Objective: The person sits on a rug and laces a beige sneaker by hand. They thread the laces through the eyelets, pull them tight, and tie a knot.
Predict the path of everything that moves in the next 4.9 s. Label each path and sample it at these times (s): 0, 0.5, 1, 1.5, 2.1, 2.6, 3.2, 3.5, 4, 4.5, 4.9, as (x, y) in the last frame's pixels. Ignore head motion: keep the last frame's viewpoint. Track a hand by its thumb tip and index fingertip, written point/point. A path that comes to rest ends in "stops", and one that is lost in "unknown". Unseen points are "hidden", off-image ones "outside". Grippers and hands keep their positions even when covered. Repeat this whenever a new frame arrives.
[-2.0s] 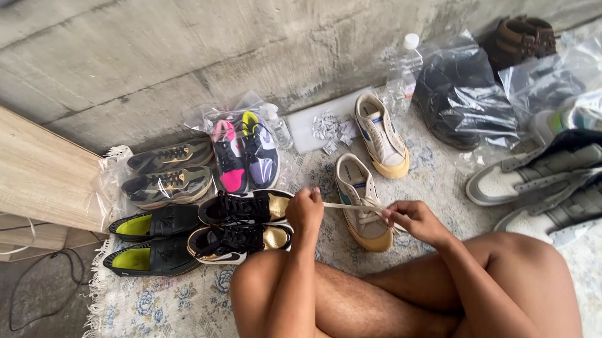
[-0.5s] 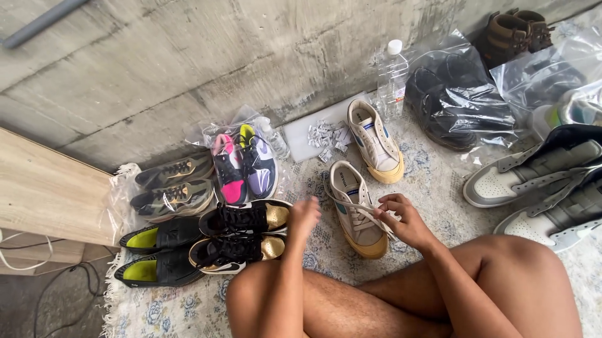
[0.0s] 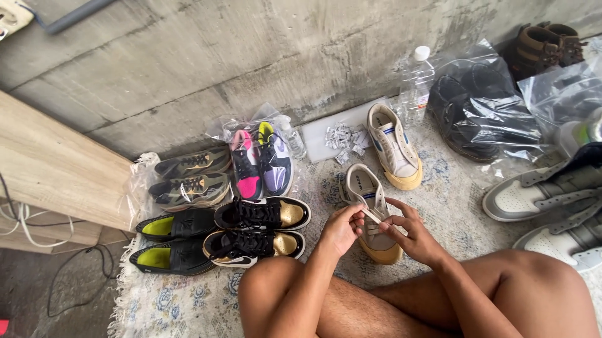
flat cream shoelace: (373, 219) (355, 206) (336, 208) (334, 205) (416, 210) (410, 211) (405, 216) (392, 218) (381, 217) (387, 214) (388, 214)
left hand: (363, 204)/(362, 209) (312, 183)/(316, 183) (254, 183)/(258, 180) (254, 183)/(257, 183) (380, 226)/(378, 225) (380, 229)/(380, 227) (370, 223)/(363, 218) (363, 217)/(356, 216) (371, 217)/(375, 197) (371, 214)/(368, 208) (373, 214)/(371, 209)
right hand: (383, 226)/(379, 231) (382, 219)/(379, 224) (381, 221)/(380, 226) (384, 216)/(384, 227) (470, 189)/(462, 199) (464, 187)/(458, 179) (469, 192)/(479, 216) (424, 217)/(428, 224) (394, 220)/(400, 220) (399, 207)/(407, 231) (404, 215)/(415, 238)

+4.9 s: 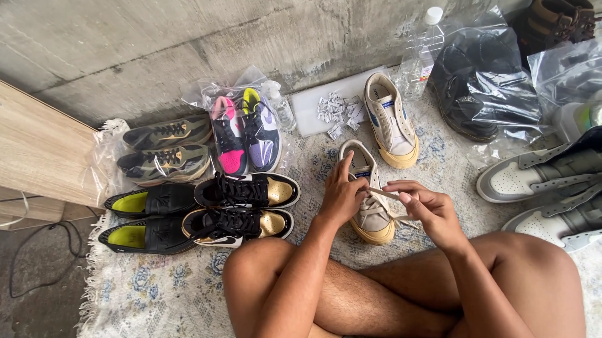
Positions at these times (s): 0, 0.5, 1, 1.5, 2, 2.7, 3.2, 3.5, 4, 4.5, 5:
beige sneaker with yellow toe: (366, 192) (363, 196) (364, 194) (357, 207) (349, 218) (355, 210) (366, 214) (371, 216) (377, 216) stops
flat cream shoelace: (383, 195) (382, 196) (388, 193) (382, 204) (358, 202) (347, 198) (353, 203) (359, 199) (364, 202) (376, 194) (374, 192)
left hand: (365, 194)/(364, 189) (374, 201)/(367, 199) (366, 215)/(365, 209) (370, 213)/(368, 205) (341, 168)/(343, 164) (338, 193)/(327, 204) (358, 222)/(345, 226) (357, 221)/(347, 223) (369, 205)/(364, 209) (368, 210)/(371, 194) (371, 197)/(364, 197)
right hand: (402, 197)/(412, 221) (430, 194)/(432, 220) (428, 181)/(426, 210) (423, 187)/(422, 208) (435, 166)/(399, 163) (362, 217)/(361, 204) (364, 209)/(368, 208) (362, 211)/(373, 210) (373, 212)/(377, 211) (382, 199)/(386, 207) (376, 193)/(382, 194)

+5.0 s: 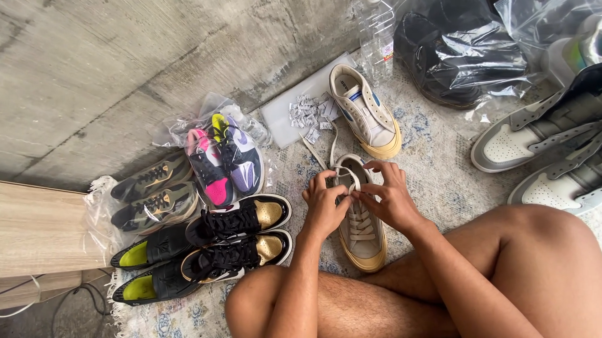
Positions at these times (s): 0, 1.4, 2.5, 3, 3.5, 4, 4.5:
beige sneaker with yellow toe: (360, 213) (350, 230) stops
flat cream shoelace: (353, 192) (340, 218) (311, 235) (308, 240) (312, 238) (312, 227) (308, 190)
left hand: (352, 198)/(345, 199) (328, 167)/(333, 170) (278, 145)/(291, 134) (275, 133)/(283, 109) (284, 128)/(284, 104) (279, 126)/(279, 102) (256, 105)/(262, 89)
right hand: (353, 194)/(360, 194) (346, 166)/(340, 173) (297, 142)/(303, 144) (275, 154)/(276, 146) (278, 158)/(274, 151) (296, 188)/(291, 186) (321, 200)/(320, 196)

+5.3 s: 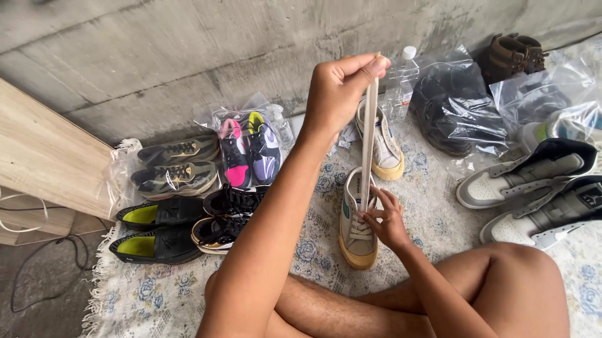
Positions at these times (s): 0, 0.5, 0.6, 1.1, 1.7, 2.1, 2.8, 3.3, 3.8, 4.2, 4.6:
flat cream shoelace: (368, 155) (361, 190) (361, 194) (358, 199) (355, 202) (356, 211) (364, 208) stops
left hand: (382, 66)/(382, 55) (356, 171)/(356, 169) (355, 205)/(358, 197) (353, 214)/(352, 202) (351, 205)/(351, 202) (347, 213)/(345, 216) (365, 219)/(363, 214) (367, 220)/(365, 218) stops
right hand: (359, 217)/(360, 218) (358, 212)/(361, 215) (358, 213)/(360, 216) (368, 203)/(370, 207) (358, 199)/(374, 191) (363, 218)/(367, 220) (368, 222)/(375, 220) (374, 222)/(377, 224) (371, 223)/(376, 227) (369, 225)/(374, 228) (373, 222)/(376, 226)

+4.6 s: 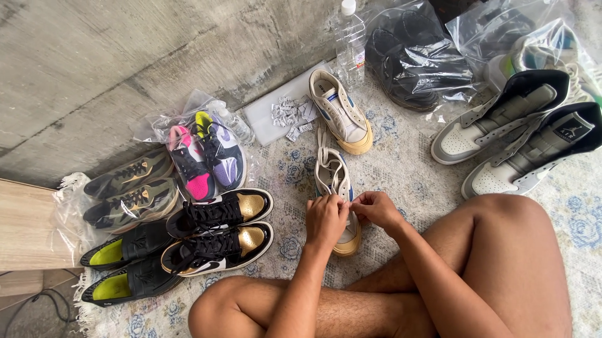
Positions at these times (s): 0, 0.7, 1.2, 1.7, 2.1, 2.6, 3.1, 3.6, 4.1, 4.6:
flat cream shoelace: (337, 192) (337, 195) (337, 192) (337, 196) (336, 195) (338, 195) (340, 198) (338, 203) stops
left hand: (346, 206)/(340, 207) (343, 212)/(345, 212) (347, 206)/(343, 208) (341, 216)/(344, 214) (344, 207)/(343, 209) (344, 210)/(343, 213) (339, 214)/(340, 215) (343, 229)/(347, 228) (334, 212)/(328, 216) (329, 216)/(324, 220)
right hand: (349, 206)/(353, 208) (342, 199)/(357, 213) (345, 200)/(357, 212) (343, 201)/(358, 213) (343, 201)/(358, 213) (342, 200)/(359, 212) (342, 198)/(361, 184) (340, 198)/(349, 173) (344, 209)/(347, 216) (350, 210)/(351, 215)

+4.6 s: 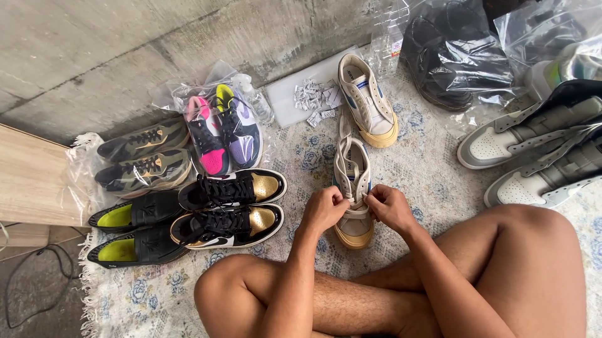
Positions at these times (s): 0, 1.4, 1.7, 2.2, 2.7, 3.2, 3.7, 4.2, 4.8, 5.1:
flat cream shoelace: (355, 194) (360, 191) (362, 191) (370, 195) (365, 194) (370, 197) (370, 197) (362, 192) (368, 196) (367, 195)
left hand: (346, 204)/(341, 208) (351, 191)/(336, 163) (359, 195)/(356, 192) (363, 197)/(359, 196) (364, 196)/(360, 194) (364, 195)/(359, 194) (361, 193)/(358, 192) (349, 189)/(349, 181) (356, 193)/(362, 180) (358, 193)/(361, 188)
right hand: (369, 201)/(369, 206) (373, 195)/(379, 190) (370, 198)/(373, 198) (394, 204)/(397, 204) (371, 199)/(374, 198) (386, 208)/(387, 207) (396, 207)/(396, 201) (376, 201)/(380, 202) (379, 206)/(383, 206) (374, 199)/(374, 195)

